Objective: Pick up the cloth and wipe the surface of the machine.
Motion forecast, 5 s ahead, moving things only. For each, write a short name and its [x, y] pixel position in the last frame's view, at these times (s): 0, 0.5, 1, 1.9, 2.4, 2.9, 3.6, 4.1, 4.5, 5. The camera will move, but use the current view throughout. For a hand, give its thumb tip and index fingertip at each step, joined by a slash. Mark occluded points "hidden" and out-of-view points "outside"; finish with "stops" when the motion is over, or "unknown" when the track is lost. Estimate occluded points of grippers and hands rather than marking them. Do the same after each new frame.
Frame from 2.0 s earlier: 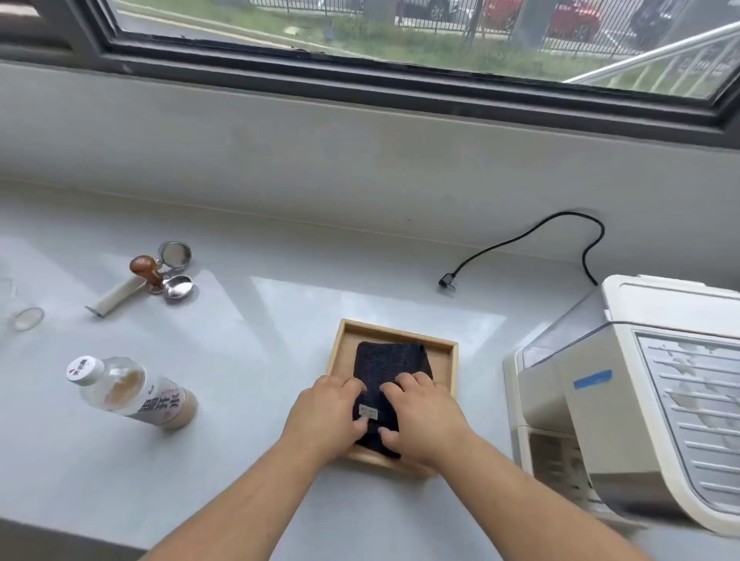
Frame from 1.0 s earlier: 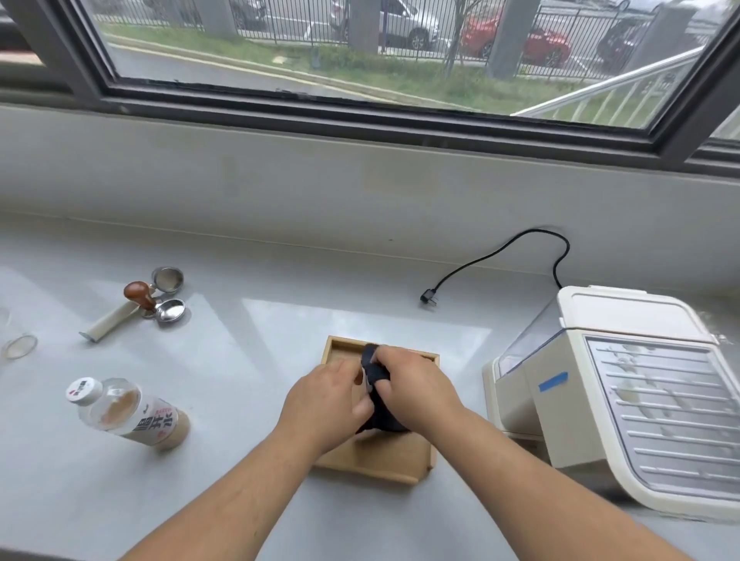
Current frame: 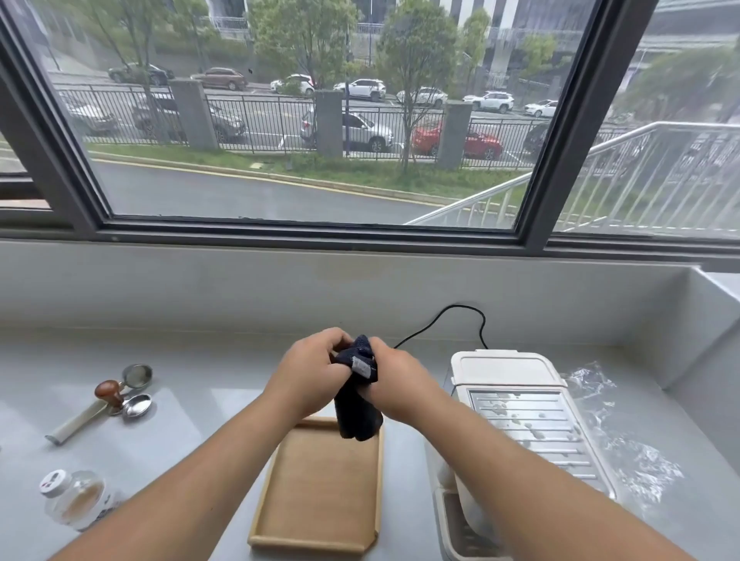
dark navy cloth: [357, 390] [439, 342] [505, 359] [490, 376] [509, 415] [516, 477] [524, 415] [505, 392] [505, 398] [522, 456]
left hand: [340, 369]/[356, 354] [436, 361]/[429, 346] [494, 379]/[483, 359] [514, 366]/[483, 346] [522, 372]/[503, 361] [518, 392]/[500, 365] [502, 390]/[494, 364] [490, 386]/[488, 352] [493, 383]/[500, 345] [509, 383]/[506, 380]
right hand: [360, 380]/[363, 361] [449, 336]/[449, 322] [537, 340]/[516, 321] [488, 386]/[476, 366] [509, 425]/[488, 392] [557, 507]/[543, 482] [554, 411]/[538, 394] [529, 373]/[515, 362] [518, 401]/[498, 369] [547, 474]/[533, 448]

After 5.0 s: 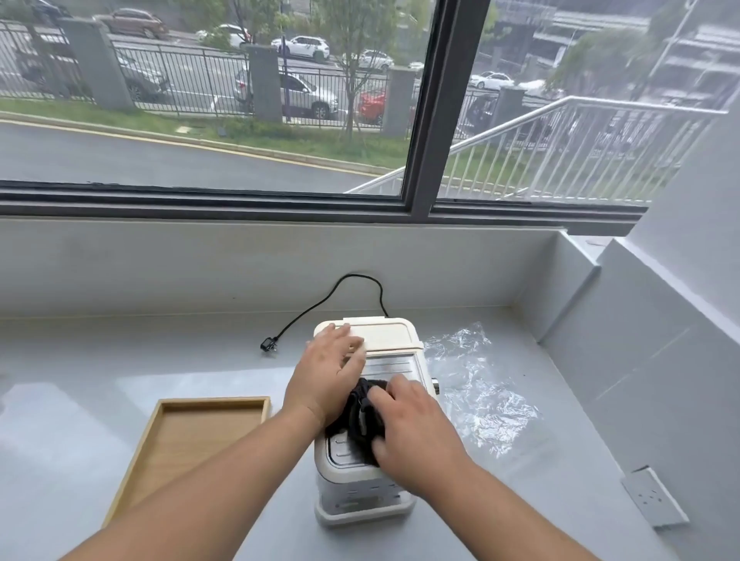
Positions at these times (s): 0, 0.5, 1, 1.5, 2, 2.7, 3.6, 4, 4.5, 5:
dark navy cloth: [361, 416] [384, 415] [377, 372] [360, 345] [347, 344] [335, 342] [318, 353] [306, 385] [312, 398] [315, 410]
left hand: [359, 347]/[364, 345] [360, 360]/[361, 339] [356, 354]/[362, 339] [349, 352]/[350, 313] [363, 342]/[343, 333] [318, 333]/[325, 320] [304, 334]/[312, 327] [309, 372]/[306, 361] [303, 391]/[308, 379] [295, 404]/[303, 396]
right hand: [380, 432]/[374, 408] [418, 428]/[408, 405] [397, 365]/[394, 345] [372, 334]/[371, 320] [362, 349]/[337, 328] [340, 361]/[349, 319] [342, 365]/[350, 333] stops

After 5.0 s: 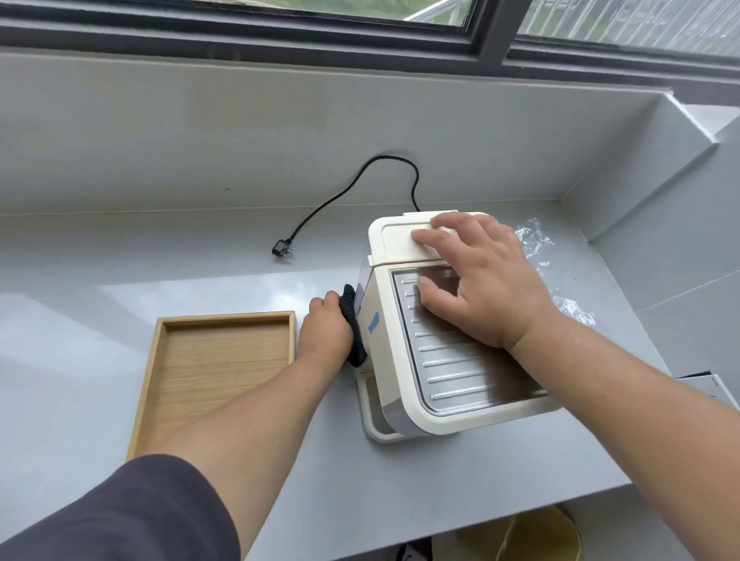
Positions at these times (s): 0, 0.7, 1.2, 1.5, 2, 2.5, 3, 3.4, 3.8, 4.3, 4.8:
dark navy cloth: [351, 326] [350, 367] [387, 437] [385, 440] [399, 443] [423, 430] [485, 391] [470, 395] [455, 399] [448, 361] [449, 325]
left hand: [328, 321]/[335, 311] [368, 385]/[354, 376] [375, 438]/[373, 425] [381, 452]/[374, 442] [409, 460]/[409, 437] [448, 452]/[454, 444] [568, 443]/[545, 407] [662, 392]/[654, 379] [512, 279]/[476, 247] [518, 279]/[480, 247] [518, 277]/[481, 242]
right hand: [421, 278]/[420, 236] [426, 281]/[422, 241] [432, 279]/[428, 231] [456, 258]/[450, 227] [524, 405]/[515, 387] [459, 465]/[452, 410] [514, 408]/[508, 394] [504, 372]/[499, 370] [498, 403]/[478, 355] [479, 343]/[469, 332] [471, 291]/[459, 285]

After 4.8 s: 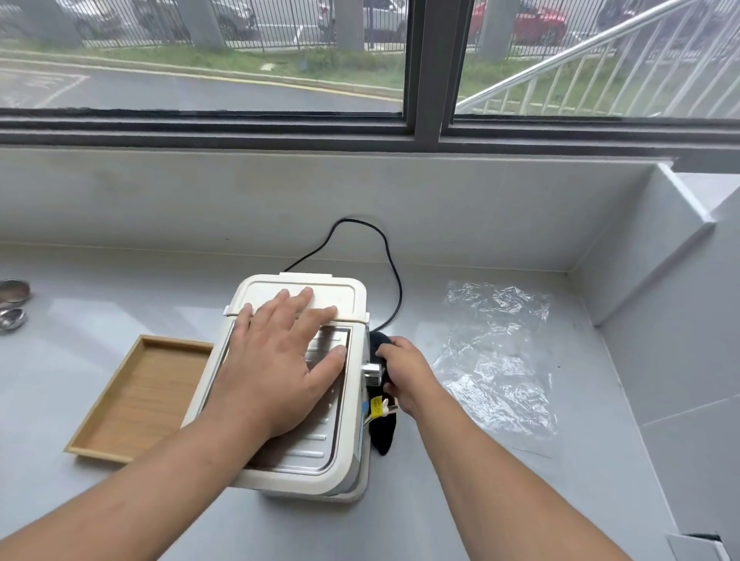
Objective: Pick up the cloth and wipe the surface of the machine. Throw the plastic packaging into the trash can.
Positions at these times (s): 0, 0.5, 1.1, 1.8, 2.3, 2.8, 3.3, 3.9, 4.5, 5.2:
dark navy cloth: [382, 391] [387, 347] [358, 315] [288, 346] [302, 349] [286, 348] stops
left hand: [337, 346]/[332, 308] [335, 344]/[332, 307] [322, 341]/[318, 302] [199, 370]/[209, 320] [184, 360]/[228, 304] [327, 419]/[357, 327] [486, 408]/[495, 327] [513, 392]/[512, 324] [493, 384]/[480, 312] [490, 382]/[496, 354]
right hand: [382, 357]/[373, 350] [375, 329]/[374, 322] [311, 316]/[316, 305] [206, 350]/[203, 340] [218, 377]/[267, 348] [372, 415]/[422, 351] [516, 421]/[568, 355] [526, 398]/[561, 343] [501, 404]/[532, 353] [492, 418]/[539, 368]

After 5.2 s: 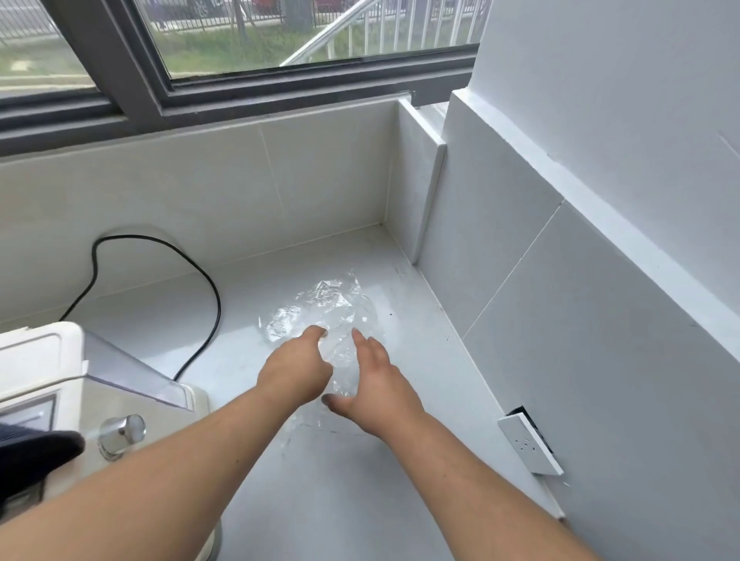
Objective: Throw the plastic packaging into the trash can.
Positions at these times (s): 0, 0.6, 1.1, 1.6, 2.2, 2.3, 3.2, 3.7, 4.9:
clear plastic packaging: [327, 341] [327, 334] [303, 421] [253, 560] outside outside outside outside outside
left hand: [316, 361]/[320, 329] [334, 361]/[322, 342] [318, 462]/[292, 406] outside/[266, 533] outside outside outside outside/[481, 526] outside/[477, 520]
right hand: [324, 398]/[357, 328] [359, 377]/[341, 350] [333, 402]/[321, 366] [299, 525]/[297, 471] outside outside outside outside outside

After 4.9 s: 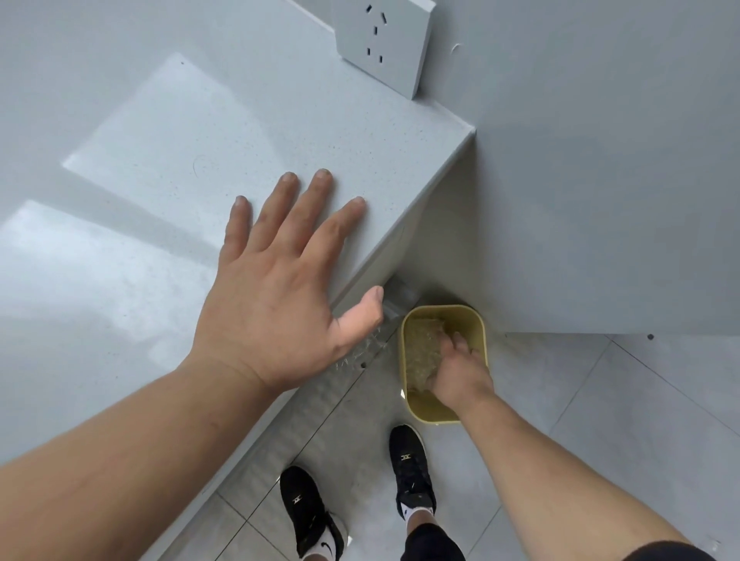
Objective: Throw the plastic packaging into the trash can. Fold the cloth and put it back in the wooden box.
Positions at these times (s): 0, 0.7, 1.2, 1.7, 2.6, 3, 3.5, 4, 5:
clear plastic packaging: [428, 361] [440, 378] [440, 378] [440, 378] hidden hidden hidden hidden hidden
left hand: [376, 286]/[349, 203] [379, 297]/[351, 204] [416, 296]/[371, 162] unknown
right hand: [428, 378]/[444, 330] [441, 359]/[470, 295] [513, 332]/[550, 221] [604, 200]/outside unknown

